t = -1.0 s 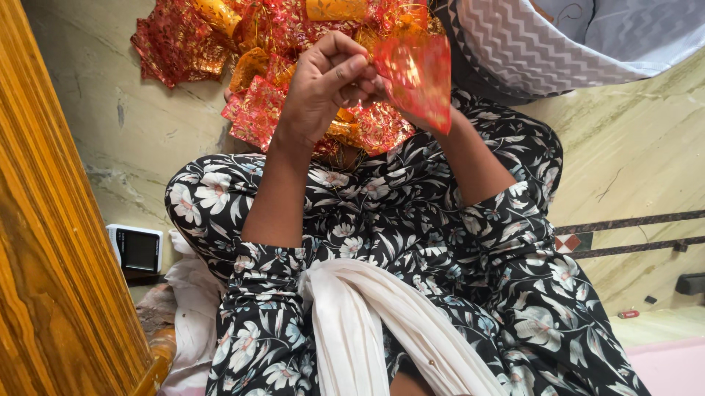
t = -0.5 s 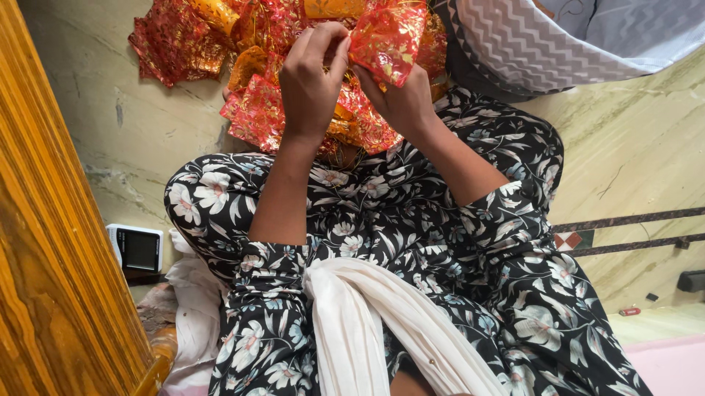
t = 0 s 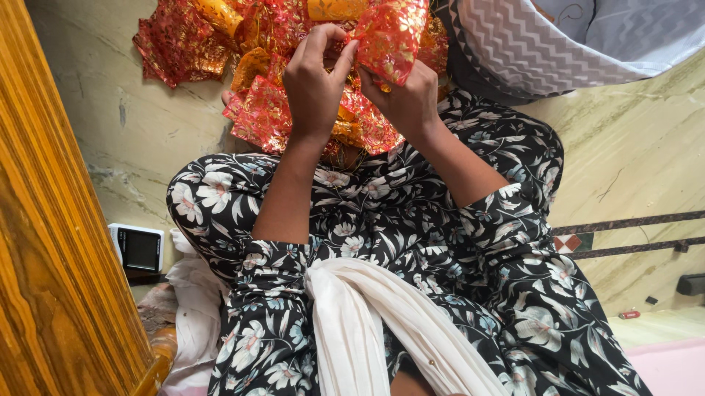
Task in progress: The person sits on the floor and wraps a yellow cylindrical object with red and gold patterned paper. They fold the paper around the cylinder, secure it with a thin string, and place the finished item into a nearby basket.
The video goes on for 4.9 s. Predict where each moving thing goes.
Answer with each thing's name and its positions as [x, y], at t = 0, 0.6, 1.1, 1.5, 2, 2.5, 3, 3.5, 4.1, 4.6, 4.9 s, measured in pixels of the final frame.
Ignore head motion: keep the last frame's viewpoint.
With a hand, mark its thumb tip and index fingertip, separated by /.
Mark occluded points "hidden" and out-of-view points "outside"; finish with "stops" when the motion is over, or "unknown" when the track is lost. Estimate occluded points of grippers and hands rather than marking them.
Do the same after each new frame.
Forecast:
red and gold patterned drawstring pouch: [390, 38] [393, 35] [386, 21] [370, 22] [399, 36] [376, 70] [427, 126] [401, 24] [391, 27] [394, 35] [388, 85]
left hand: [351, 41]/[340, 31] [354, 38]/[347, 33] [354, 47]/[353, 33] [347, 38]/[349, 22] [354, 41]/[348, 36] [370, 62]/[374, 49] [393, 115]/[401, 105] [373, 62]/[368, 42] [364, 50]/[362, 34] [374, 57]/[376, 40] [379, 70]/[385, 56]
right hand: [360, 70]/[365, 58] [360, 69]/[351, 73] [370, 59]/[373, 52] [380, 57]/[378, 50] [360, 80]/[359, 63] [377, 56]/[381, 50] [413, 75]/[408, 85] [378, 61]/[374, 57] [370, 65]/[379, 61] [379, 63]/[386, 58] [395, 56]/[397, 54]

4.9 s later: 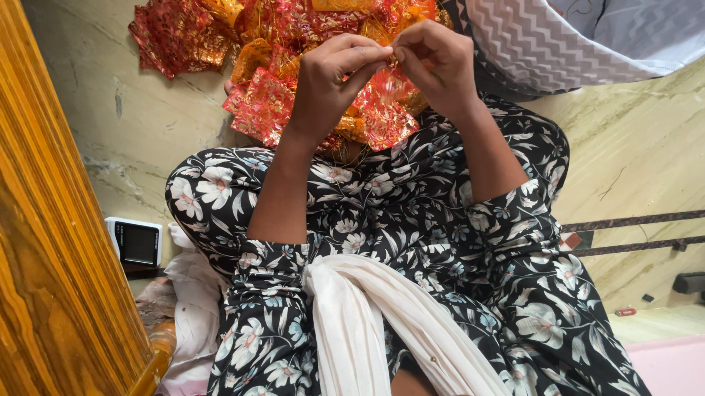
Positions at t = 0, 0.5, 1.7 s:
red and gold patterned drawstring pouch: [392, 79] [449, 102] [400, 7]
left hand: [384, 64]/[390, 49] [390, 78]/[397, 66] [367, 43]/[368, 33]
right hand: [399, 49]/[402, 47] [413, 63]/[408, 61] [385, 52]/[383, 45]

